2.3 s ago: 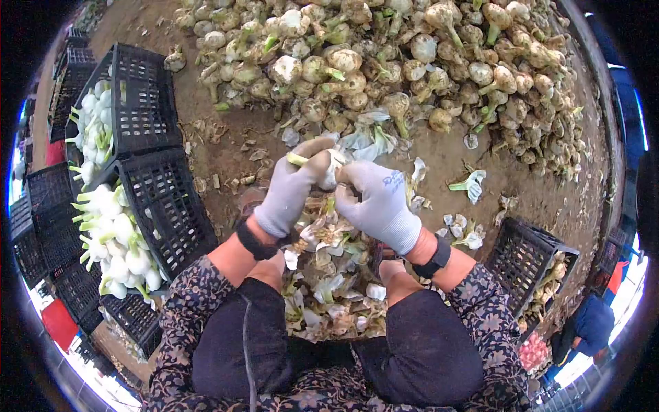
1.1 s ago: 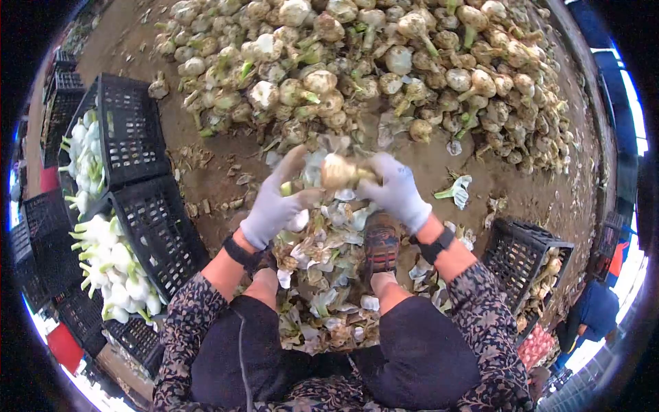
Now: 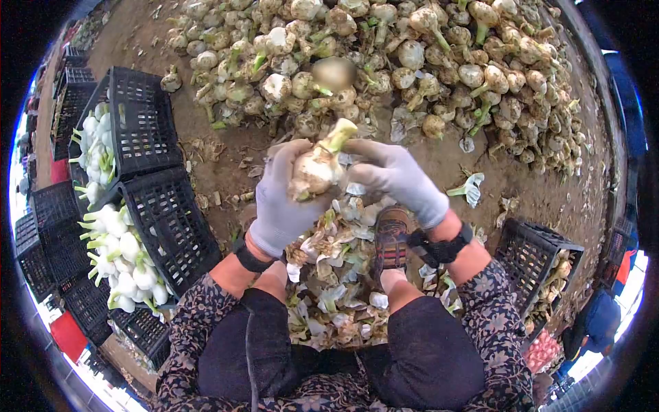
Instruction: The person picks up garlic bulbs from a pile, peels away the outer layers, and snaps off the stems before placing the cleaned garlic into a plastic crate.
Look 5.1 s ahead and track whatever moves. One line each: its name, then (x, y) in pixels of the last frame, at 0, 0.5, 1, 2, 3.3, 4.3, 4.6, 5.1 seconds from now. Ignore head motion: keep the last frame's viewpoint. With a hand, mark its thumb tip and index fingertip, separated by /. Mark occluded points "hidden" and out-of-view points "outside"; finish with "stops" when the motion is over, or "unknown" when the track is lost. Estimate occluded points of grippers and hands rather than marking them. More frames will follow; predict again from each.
garlic bulb: hidden (305, 206) (303, 244) (296, 217) (244, 230) (82, 162) hidden hidden
garlic bulb: (315, 172) (311, 161) (337, 211) (318, 186) (246, 222) (98, 184) hidden hidden
left hand: (331, 185)/(307, 146) (278, 143)/(323, 142) (315, 210)/(342, 182) (298, 183)/(315, 167) (244, 204)/(277, 189) (83, 188)/(95, 157) (229, 130)/(235, 114) (306, 175)/(299, 158)
right hand: (349, 173)/(345, 159) (339, 169)/(329, 157) (395, 144)/(398, 134) (389, 168)/(389, 146) (291, 217)/(280, 197) (328, 210)/(317, 196) (348, 219)/(350, 213) (356, 213)/(350, 181)

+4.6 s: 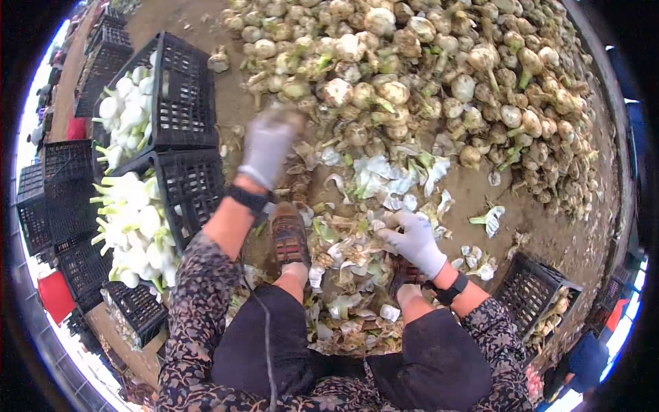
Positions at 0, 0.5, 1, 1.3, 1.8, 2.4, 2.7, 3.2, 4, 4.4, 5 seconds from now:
garlic bulb: hidden (347, 177) (374, 184) (374, 191) (386, 187) (394, 186) (373, 189) (377, 185) (374, 186) (368, 195) (344, 191)
left hand: (290, 123)/(298, 109) (352, 182)/(346, 164) (389, 198)/(376, 165) (383, 204)/(371, 167) (397, 209)/(389, 155) (391, 174)/(395, 164) (359, 149)/(394, 173) (369, 171)/(385, 168) (386, 205)/(376, 170) (376, 210)/(371, 183) (337, 169)/(358, 168)
right hand: (386, 231)/(388, 226) (395, 226)/(393, 195) (398, 184)/(391, 187) (399, 192)/(402, 192) (404, 189)/(400, 191) (413, 184)/(408, 181) (394, 191)/(389, 177) (399, 199)/(391, 191) (392, 199)/(395, 184) (388, 196)/(391, 193) (435, 180)/(439, 179)

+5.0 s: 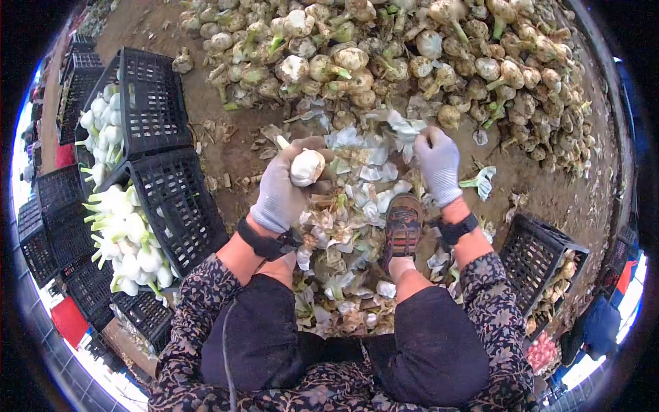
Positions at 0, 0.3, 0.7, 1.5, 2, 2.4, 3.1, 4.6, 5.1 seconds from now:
garlic bulb: (307, 167) (316, 175) (312, 155) (311, 156) hidden hidden (329, 199) (327, 188) (310, 186)
garlic bulb: hidden hidden hidden hidden (346, 115) (357, 132) (338, 162) (326, 138) (306, 141)
left hand: (296, 146)/(319, 142) (305, 151)/(322, 141) (306, 150)/(306, 123) (298, 121)/(316, 111) (322, 118)/(329, 103) (361, 137)/(359, 115) (347, 172)/(336, 146) (318, 136)/(329, 125) (309, 141)/(322, 133)
right hand: (409, 143)/(414, 142) (347, 182)/(356, 147) (331, 167)/(332, 158) (342, 171)/(350, 168) (341, 291)/(332, 284) (371, 162)/(358, 145) (393, 160)/(383, 142) (347, 132)/(341, 133) (344, 153)/(343, 141)

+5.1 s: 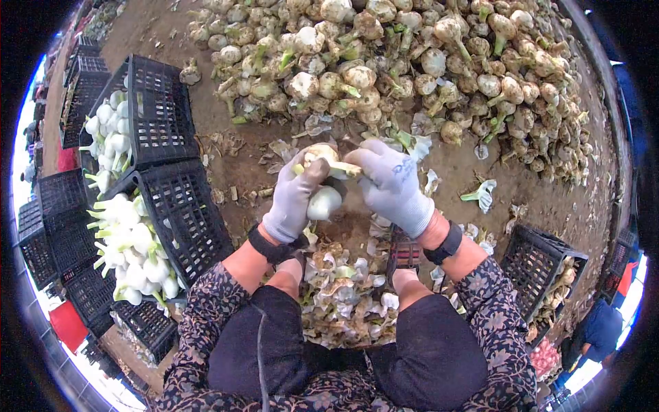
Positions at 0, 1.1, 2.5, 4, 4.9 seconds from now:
garlic bulb: (323, 202) (324, 235) (323, 219) (305, 244) (333, 235)
garlic bulb: (320, 159) (346, 200) (336, 201) (329, 228) (349, 212)
garlic bulb: (451, 132) (451, 132) (428, 143) (335, 197) (353, 183)
left hand: (324, 159)/(335, 151) (355, 207)/(358, 209) (342, 188)/(344, 185) (309, 178)/(357, 198) (356, 195)/(361, 191)
right hand: (356, 170)/(355, 159) (365, 201)/(364, 193) (442, 123)/(445, 126) (356, 180)/(351, 180) (382, 157)/(379, 153)

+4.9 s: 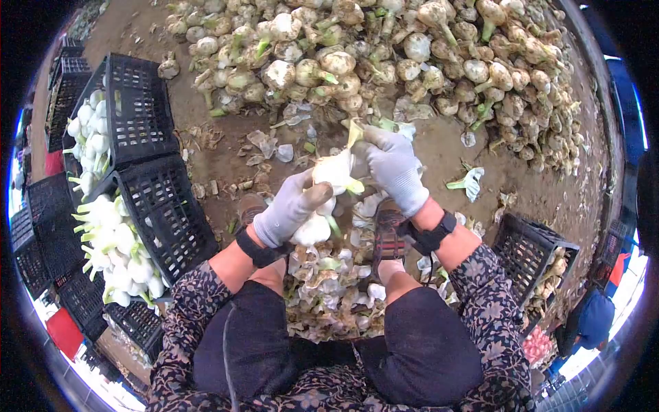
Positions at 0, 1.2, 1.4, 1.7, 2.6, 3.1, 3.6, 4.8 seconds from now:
garlic bulb: (310, 229) (315, 219) (314, 218) (287, 214) hidden hidden hidden hidden
garlic bulb: (325, 205) (324, 200) (321, 200) (298, 199) hidden hidden hidden hidden
garlic bulb: (332, 173) (342, 179) (335, 193) (304, 185) hidden hidden hidden hidden
garlic bulb: hidden hidden hidden hidden hidden hidden (305, 163) (327, 171)
left hand: (332, 187)/(339, 182) (314, 162)/(349, 180) (319, 167)/(342, 178) (283, 165)/(307, 166) (145, 86)/(153, 75) (309, 86)/(302, 61) (318, 173)/(306, 142) (331, 170)/(329, 140)
right hand: (361, 146)/(358, 141) (375, 174)/(362, 168) (386, 174)/(366, 175) (412, 164)/(409, 152) (364, 167)/(366, 164) (355, 170)/(356, 165) (345, 164)/(334, 155) (355, 156)/(349, 151)

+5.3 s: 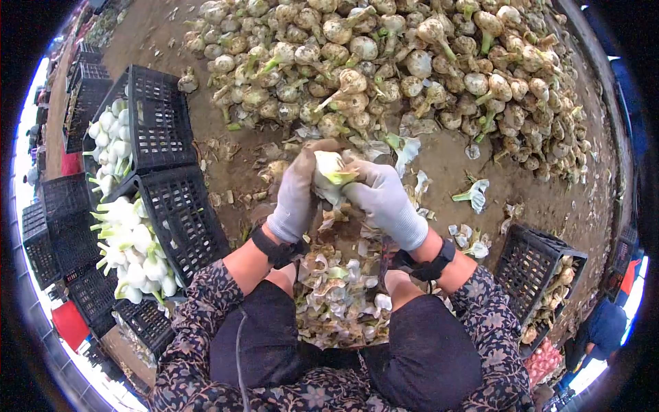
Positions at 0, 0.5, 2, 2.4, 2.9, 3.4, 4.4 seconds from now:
garlic bulb: (329, 170) (329, 201) (343, 185) (326, 188) (308, 201) (332, 214) hidden
garlic bulb: hidden (350, 162) (350, 162) (350, 162) (344, 167) (337, 172) (326, 174)
left hand: (306, 147)/(333, 146) (311, 175)/(344, 184) (315, 178)/(335, 161) (305, 160)/(337, 174) (307, 178)/(312, 169) (343, 187)/(339, 159) (336, 189)/(317, 156)
right hand: (348, 186)/(337, 182) (378, 200)/(367, 199) (369, 191)/(366, 188) (350, 224)/(350, 224) (359, 176)/(354, 153) (349, 175)/(348, 163) (354, 176)/(349, 163)

